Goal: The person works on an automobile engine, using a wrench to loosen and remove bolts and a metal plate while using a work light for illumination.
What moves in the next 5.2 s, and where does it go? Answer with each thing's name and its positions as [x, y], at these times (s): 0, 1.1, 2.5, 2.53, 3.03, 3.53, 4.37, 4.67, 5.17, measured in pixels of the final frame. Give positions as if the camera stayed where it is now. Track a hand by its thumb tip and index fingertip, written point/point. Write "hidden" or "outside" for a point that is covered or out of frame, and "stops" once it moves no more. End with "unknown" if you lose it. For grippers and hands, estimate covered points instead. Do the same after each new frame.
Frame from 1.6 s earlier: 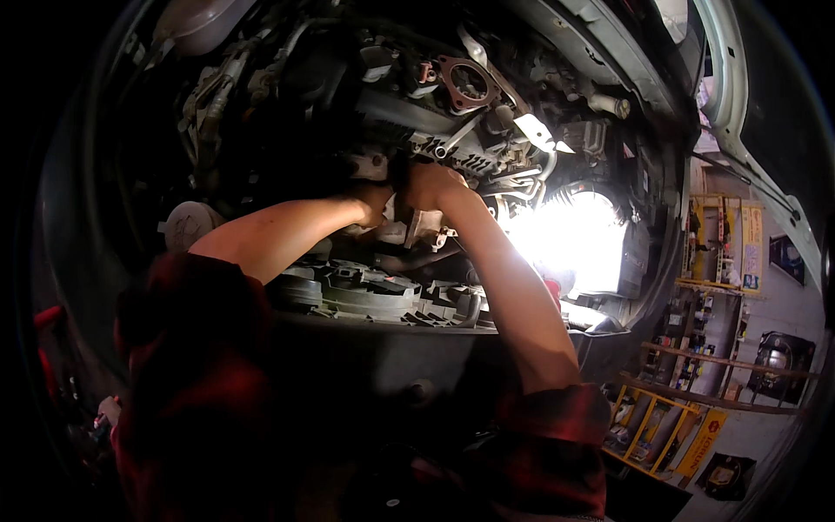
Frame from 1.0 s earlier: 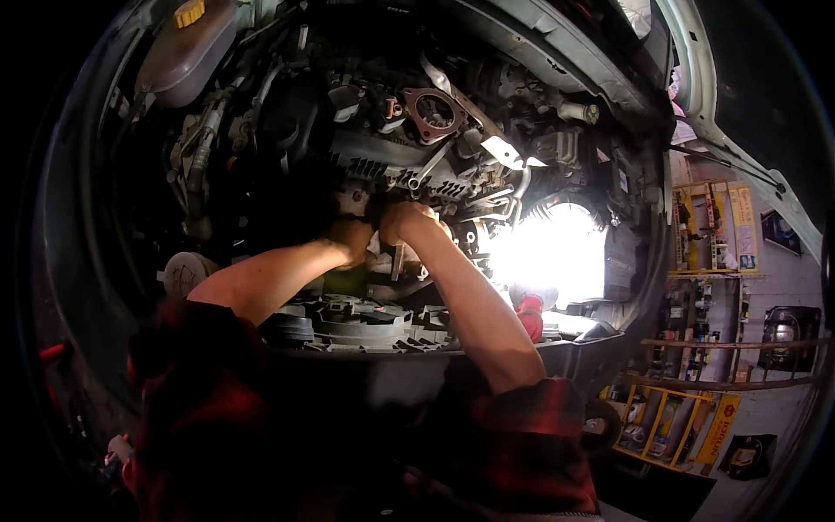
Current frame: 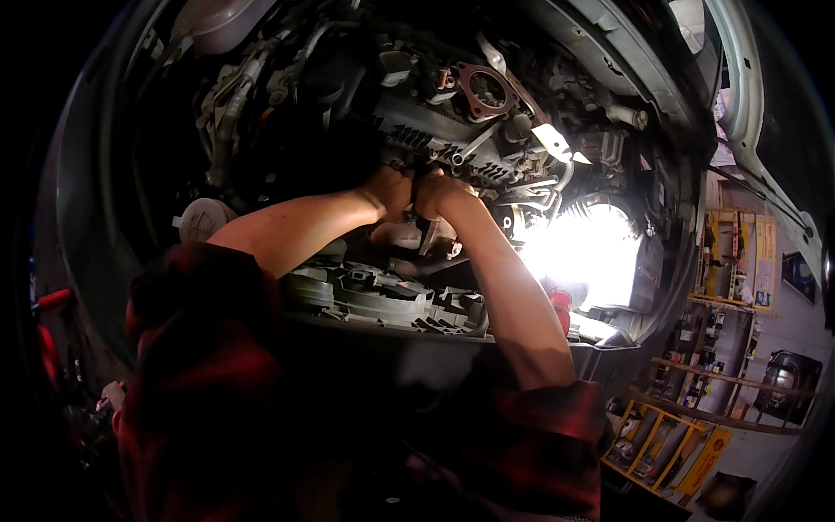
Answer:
stamped metal heat shield plate: [412, 183] [419, 182] [433, 174] [432, 175] [436, 178] [439, 180] [426, 178] [436, 183] [458, 181]
left hand: [400, 210]/[397, 197] [409, 187]/[416, 171] [427, 176]/[417, 174] [426, 177]/[416, 174] [423, 179]/[428, 170] [415, 178]/[421, 171] [393, 177]/[398, 170] [407, 184]/[412, 178] [434, 176]/[438, 169]
right hand: [430, 209]/[428, 190] [433, 206]/[432, 182] [424, 207]/[434, 179] [423, 207]/[434, 180] [430, 197]/[441, 185] [460, 187]/[466, 185] [397, 246]/[400, 242] [410, 263]/[410, 249] [400, 260]/[398, 247]

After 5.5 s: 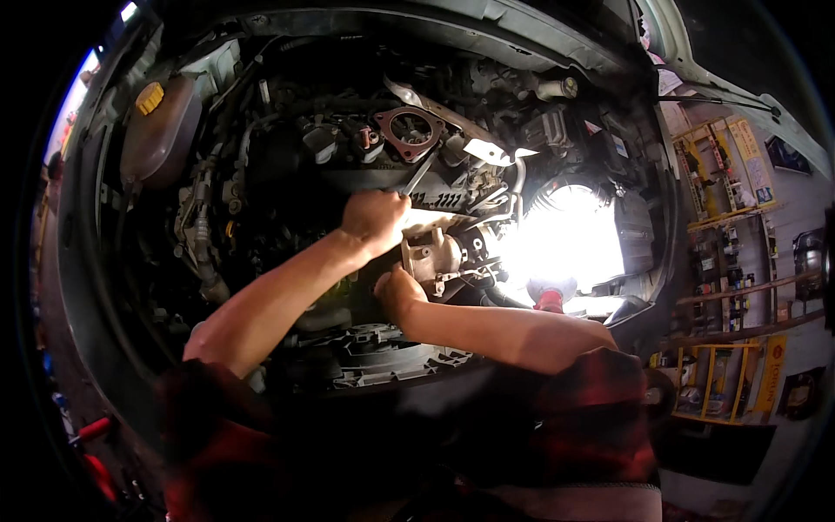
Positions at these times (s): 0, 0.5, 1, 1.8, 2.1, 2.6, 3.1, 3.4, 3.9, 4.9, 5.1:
stamped metal heat shield plate: [417, 217] [411, 216] [394, 221] [417, 206] [416, 202] [458, 194] [407, 192] [452, 183] [464, 168] [488, 167] [487, 164]
left hand: [396, 223]/[398, 214] [384, 215]/[386, 208] [361, 227]/[365, 221] [382, 196]/[388, 192] [387, 192]/[391, 189] [443, 182]/[448, 177] [369, 180]/[366, 172] [435, 159]/[431, 161] [468, 157]/[475, 149] [402, 226]/[405, 234] [399, 230]/[404, 237]
right hand: [394, 308]/[389, 294] [392, 307]/[388, 296] [374, 298]/[373, 289] [366, 300]/[362, 290] [370, 298]/[364, 289] [366, 302]/[360, 292] [402, 255]/[398, 249] [495, 196]/[485, 187] [464, 176]/[470, 164] [495, 176]/[502, 164] [491, 167]/[497, 149]

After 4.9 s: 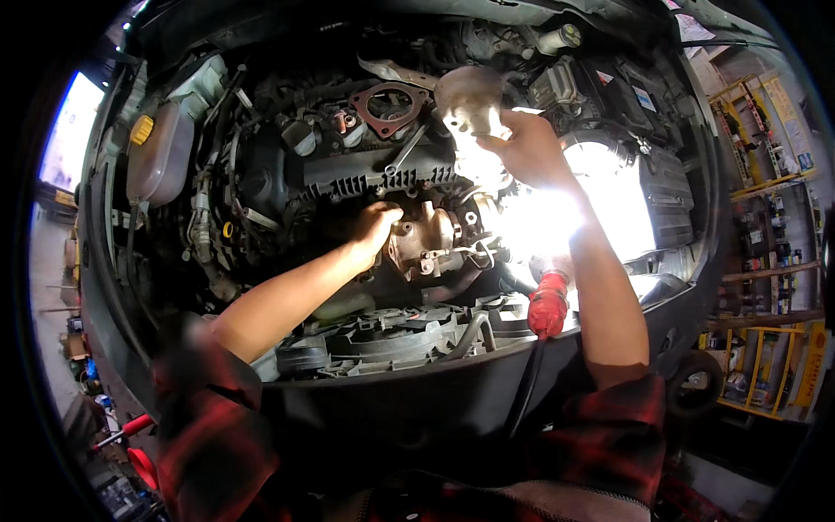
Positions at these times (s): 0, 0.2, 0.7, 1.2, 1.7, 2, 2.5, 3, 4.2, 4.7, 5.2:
stamped metal heat shield plate: [475, 133] [471, 129] [473, 131] [406, 129] [536, 93] [745, 170] [712, 277] [590, 277] [415, 78] [399, 76] [399, 76]
left hand: [401, 208]/[406, 216] [401, 212]/[409, 219] [410, 223]/[410, 227] [412, 222]/[413, 229] [417, 213]/[424, 216] [395, 202]/[395, 206] [341, 257]/[346, 243] [455, 479]/[482, 426] [352, 61]/[350, 62] [340, 75]/[339, 67] [399, 133]/[399, 107]
right hand: [482, 142]/[493, 128] [473, 132]/[482, 111] [446, 119]/[451, 107] [387, 87]/[390, 76] [642, 8]/outside unknown

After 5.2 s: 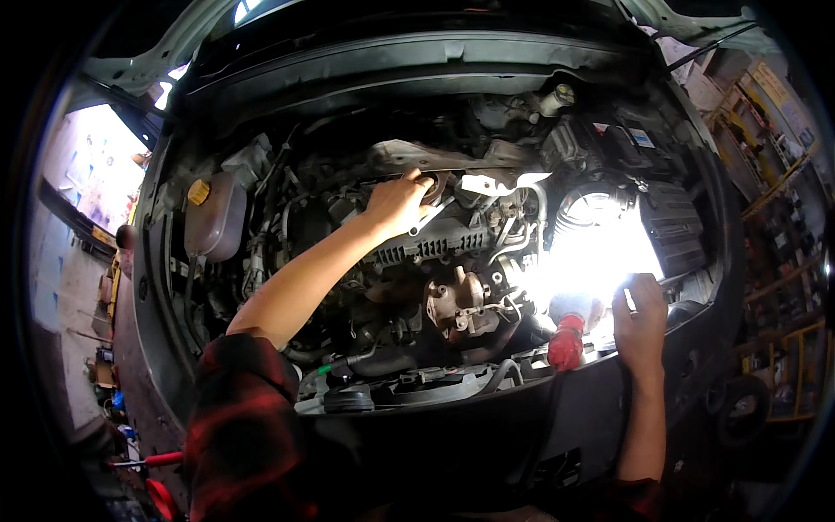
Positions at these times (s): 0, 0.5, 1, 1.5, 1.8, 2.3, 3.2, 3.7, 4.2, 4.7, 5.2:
work light bulb with red socket: [574, 303] [574, 303] [574, 303] [574, 303] [574, 303] [574, 307] [390, 345] [373, 355] [409, 365] [419, 367] [424, 358]
left hand: [429, 208]/[427, 184] [429, 205]/[424, 191] [411, 215]/[413, 189] [415, 233]/[407, 221] [420, 230]/[414, 225] [295, 275]/[298, 251] [203, 415]/[185, 397] [216, 387]/[214, 375] [220, 374]/[220, 361] [379, 440]/[381, 380] [386, 435]/[392, 395]
right hand: [625, 293]/[624, 289] [622, 291]/[622, 292] [620, 293]/[621, 291] [620, 294]/[620, 288] [621, 293]/[620, 284] [619, 355]/[592, 332] [449, 399]/[406, 378] [383, 415]/[363, 398] [416, 465]/[405, 442] [433, 474]/[427, 445] [438, 475]/[440, 449]

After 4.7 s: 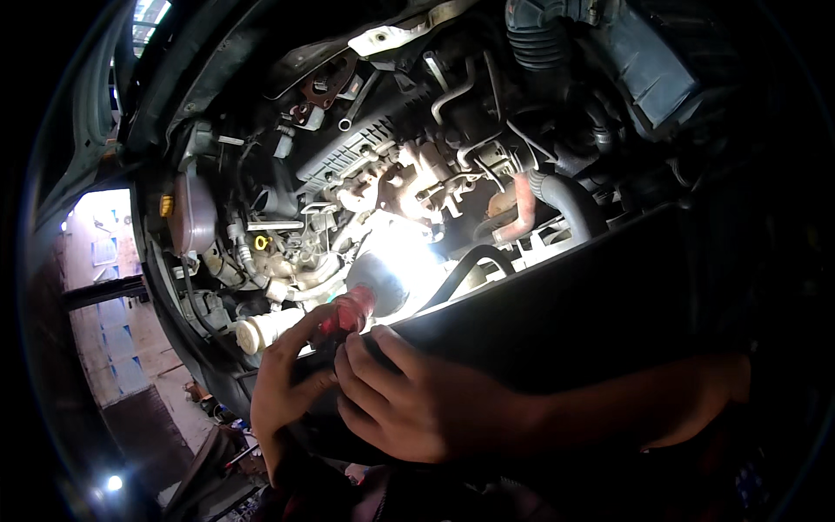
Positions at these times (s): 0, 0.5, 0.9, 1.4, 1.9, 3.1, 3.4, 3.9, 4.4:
work light bulb with red socket: [377, 281] [377, 269] [349, 256] [356, 253] [311, 257] [314, 237] [313, 234] [290, 249] [290, 249]
left hand: [342, 378]/[327, 309] [346, 372]/[342, 325] [342, 365]/[331, 319] [357, 350]/[340, 305] [345, 354]/[317, 308] [337, 355]/[318, 310] [335, 352]/[317, 311] [314, 381]/[276, 337] [314, 383]/[277, 333]
right hand: [376, 422]/[367, 386] [383, 424]/[385, 390] [379, 419]/[389, 392] [383, 401]/[395, 383] [379, 398]/[371, 377] [388, 381]/[338, 381] [388, 391]/[328, 378] [404, 357]/[367, 338] [402, 351]/[369, 336]

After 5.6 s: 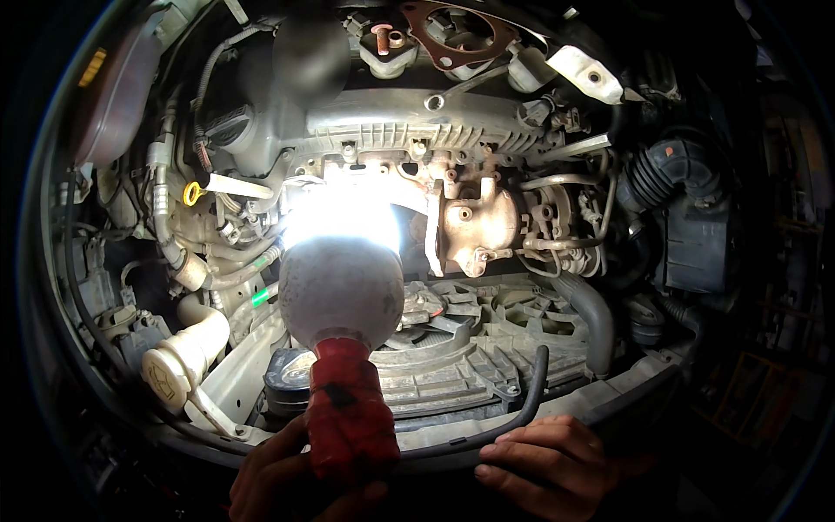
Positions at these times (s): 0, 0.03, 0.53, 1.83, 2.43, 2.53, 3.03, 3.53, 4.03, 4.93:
work light bulb with red socket: [342, 298] [341, 297] [330, 308] [326, 326] [330, 321] [332, 320] [327, 322] [344, 310] [362, 307] [383, 344]
left hand: [363, 497]/[363, 473] [365, 495]/[365, 475] [368, 486]/[377, 463] [384, 465]/[401, 452] [395, 463]/[412, 444] [396, 461]/[413, 444] [392, 468]/[409, 444] [395, 496]/[398, 467] [403, 503]/[412, 485] [415, 498]/[437, 465]

